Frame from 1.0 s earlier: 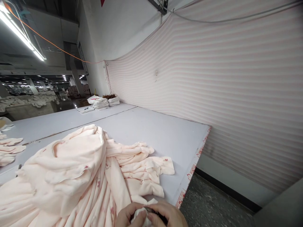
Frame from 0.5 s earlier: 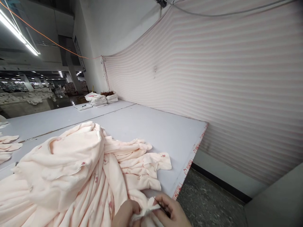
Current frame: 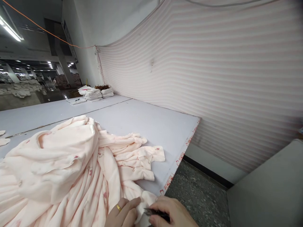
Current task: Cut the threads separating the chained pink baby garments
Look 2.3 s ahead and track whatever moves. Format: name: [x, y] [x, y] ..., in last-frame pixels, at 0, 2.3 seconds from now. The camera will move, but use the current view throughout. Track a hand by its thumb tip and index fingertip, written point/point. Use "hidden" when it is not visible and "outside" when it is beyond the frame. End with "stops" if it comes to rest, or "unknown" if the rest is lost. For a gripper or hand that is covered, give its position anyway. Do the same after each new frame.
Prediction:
black thread snips: [158, 214] [149, 225]
pink baby garment: [142, 211] outside
right hand: [152, 218]/[149, 218] outside

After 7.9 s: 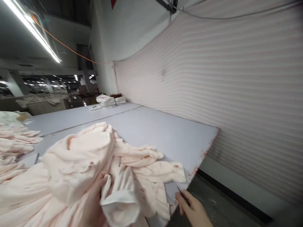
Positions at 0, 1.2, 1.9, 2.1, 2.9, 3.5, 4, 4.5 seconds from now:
black thread snips: [184, 197] [164, 200] [158, 199] [162, 207] [176, 184] [173, 180] [168, 165] hidden
pink baby garment: [154, 197] [150, 209] [145, 210] [148, 208] [150, 219] [127, 196] hidden hidden
pink baby garment: [163, 171] [163, 171] [163, 171] [163, 171] [163, 171] [149, 175] [151, 158] [162, 153]
left hand: [116, 180]/[117, 188] [147, 201]/[143, 206] [148, 202]/[149, 206] [146, 199]/[146, 202] [136, 203]/[134, 205] [124, 177]/[122, 180] unknown
right hand: [176, 198]/[174, 201] [160, 197]/[160, 199] [151, 195]/[153, 201] [151, 203]/[151, 201] [169, 181]/[168, 181] [167, 177]/[166, 174] [164, 166]/[161, 163] unknown

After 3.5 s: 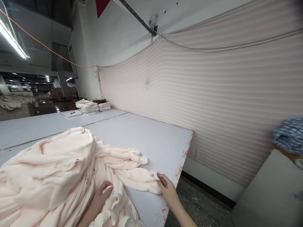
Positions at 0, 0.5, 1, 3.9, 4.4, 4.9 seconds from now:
black thread snips: [162, 181] [157, 167] hidden [148, 147] [150, 147] [140, 143]
pink baby garment: [141, 180] [142, 162] [153, 156] [140, 135] [140, 135] hidden
pink baby garment: [128, 161] [128, 161] [128, 161] [128, 161] [128, 161] [126, 155]
right hand: [157, 179]/[156, 176] [153, 169]/[151, 167] unknown

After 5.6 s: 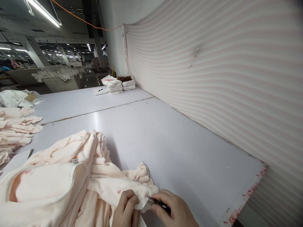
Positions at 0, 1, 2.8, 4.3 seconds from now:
black thread snips: [160, 204] [145, 199] [151, 174] [142, 191]
pink baby garment: [127, 192] [122, 196] [104, 190] [104, 190]
pink baby garment: [138, 174] [138, 174] [139, 184] [131, 201]
left hand: [133, 205]/[140, 203] [136, 199]/[136, 202] unknown
right hand: [154, 206]/[150, 204] [139, 197]/[138, 202] [145, 173]/[144, 180] [135, 187]/[137, 195]

